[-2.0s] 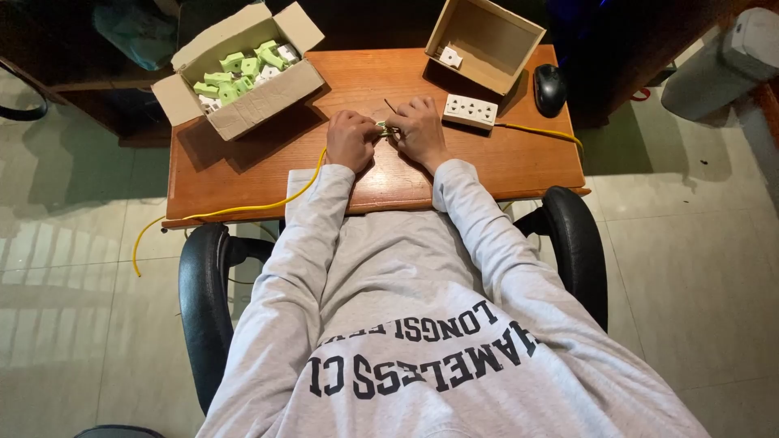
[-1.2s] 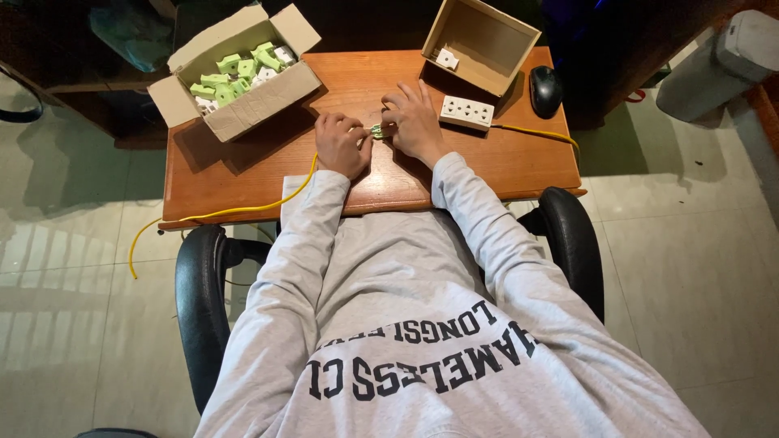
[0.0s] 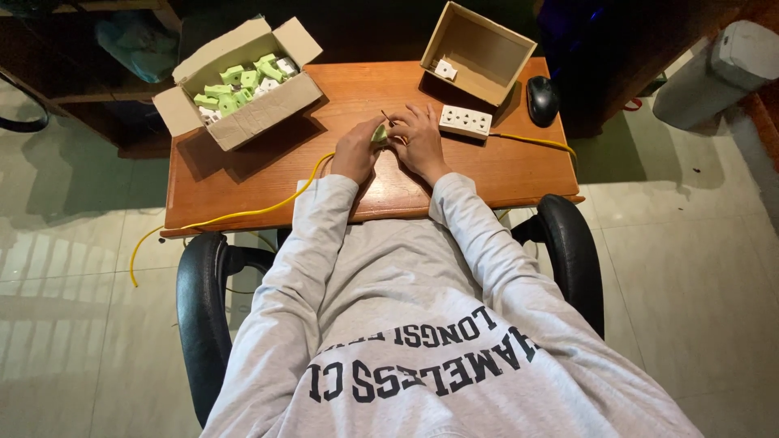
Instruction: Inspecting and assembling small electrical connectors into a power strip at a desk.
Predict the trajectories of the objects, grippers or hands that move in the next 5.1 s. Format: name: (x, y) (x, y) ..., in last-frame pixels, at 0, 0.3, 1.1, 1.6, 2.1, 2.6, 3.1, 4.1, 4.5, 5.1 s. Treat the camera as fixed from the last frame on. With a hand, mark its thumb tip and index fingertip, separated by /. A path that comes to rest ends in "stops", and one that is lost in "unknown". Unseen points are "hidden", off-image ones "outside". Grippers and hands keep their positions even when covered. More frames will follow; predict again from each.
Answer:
green plug with yellow cable: (379, 140) (377, 140) (378, 140) (379, 140) (381, 145) (358, 123) (365, 130) (369, 131) (380, 131) (377, 132)
left hand: (381, 148)/(385, 115) (375, 148)/(376, 121) (377, 147)/(374, 124) (378, 149)/(376, 135) (379, 153)/(380, 141) (359, 133)/(361, 119) (369, 141)/(363, 125) (383, 144)/(373, 130) (387, 143)/(380, 129) (385, 145)/(379, 130)
right hand: (385, 141)/(386, 135) (382, 140)/(384, 134) (384, 139)/(384, 133) (377, 144)/(382, 130) (378, 148)/(382, 138) (372, 152)/(381, 144) (375, 155)/(380, 149) (380, 151)/(386, 148) (378, 142)/(383, 139) (376, 140)/(380, 139)

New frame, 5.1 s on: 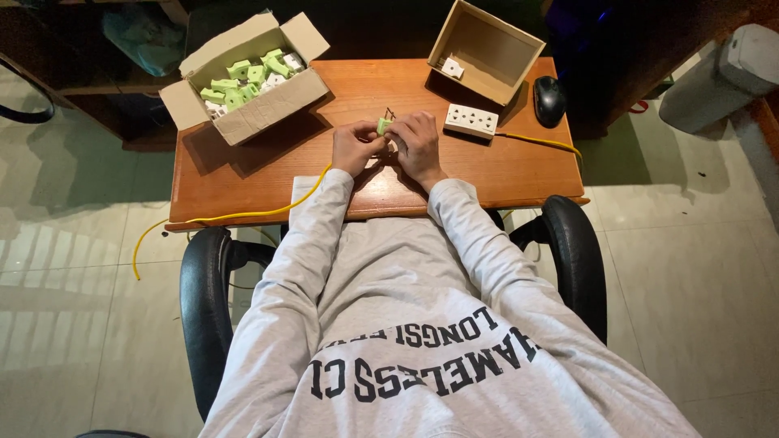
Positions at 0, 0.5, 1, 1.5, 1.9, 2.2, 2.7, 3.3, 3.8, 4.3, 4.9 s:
green plug with yellow cable: (383, 125) (387, 126) (394, 127) (392, 125) (385, 131) (387, 129) (386, 128) (372, 117) stops
left hand: (391, 138)/(386, 123) (394, 142)/(389, 123) (386, 136)/(387, 130) (381, 132)/(375, 128) (387, 121)/(388, 124) (384, 121)/(384, 120) (395, 144)/(391, 122) (387, 128)/(373, 115) (370, 123)/(360, 113) (375, 127)/(364, 119) (375, 129)/(365, 122)
right hand: (382, 132)/(386, 132) (380, 127)/(392, 102) (392, 126)/(399, 100) (386, 129)/(392, 102) (381, 138)/(384, 110) (382, 135)/(387, 107) (381, 135)/(386, 107) (398, 135)/(408, 116) (401, 130)/(401, 131) (405, 133)/(397, 130) (403, 134)/(398, 125)

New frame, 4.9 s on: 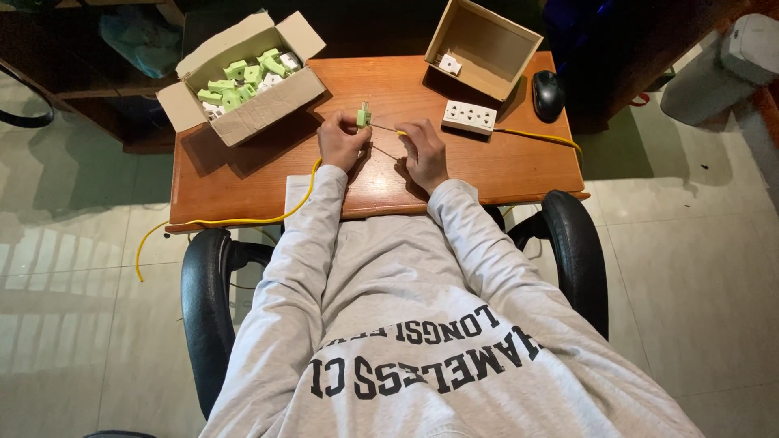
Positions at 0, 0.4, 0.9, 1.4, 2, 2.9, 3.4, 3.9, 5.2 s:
right hand: (399, 132)/(394, 124) (405, 130)/(396, 119) (402, 131)/(396, 121) (402, 130)/(395, 126) (402, 128)/(397, 126) (402, 127)/(405, 114) (400, 128)/(405, 116) (398, 127)/(406, 118) (400, 124)/(413, 121)

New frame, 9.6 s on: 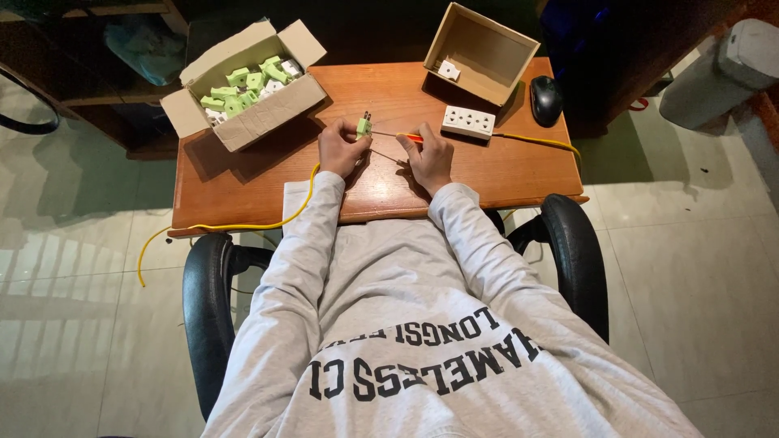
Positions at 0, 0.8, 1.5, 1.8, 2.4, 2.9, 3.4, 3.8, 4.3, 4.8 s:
green plug with yellow cable: (363, 125) (360, 125) (363, 129) (363, 126) (360, 126) (362, 130) (361, 138) (366, 148) stops
red and yellow screwdriver: (399, 136) (397, 136) (396, 141) (395, 142) (394, 110) stops
white power strip with yellow cord: (469, 122) (469, 122) (469, 122) (469, 122) (469, 122) (469, 122) (466, 133) (400, 156) (392, 153) (386, 154)
left hand: (372, 138)/(358, 130) (370, 136)/(358, 129) (369, 141)/(358, 132) (371, 137)/(359, 127) (369, 134)/(357, 124) (372, 140)/(361, 130) (358, 145)/(356, 121) (371, 154)/(369, 140) (374, 149)/(370, 139) (367, 154)/(365, 142)
right hand: (395, 135)/(410, 137) (395, 136)/(406, 133) (389, 145)/(405, 140) (389, 144)/(397, 137) (389, 130)/(387, 114) (427, 135)/(431, 116) (461, 149)/(496, 118) (398, 174)/(413, 139) (392, 171)/(408, 136) (390, 169)/(399, 136)

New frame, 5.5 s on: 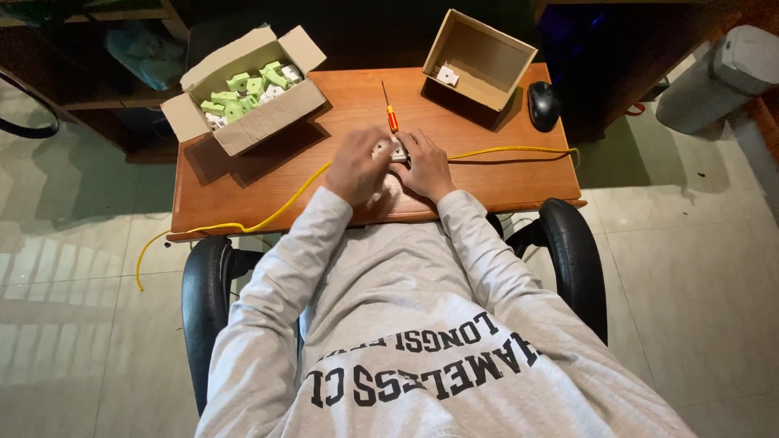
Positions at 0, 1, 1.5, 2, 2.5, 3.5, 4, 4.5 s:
left hand: (392, 155)/(396, 147) (375, 166)/(364, 140) stops
right hand: (390, 169)/(395, 136) (391, 154)/(402, 125) (590, 199)/(584, 73) outside outside unknown

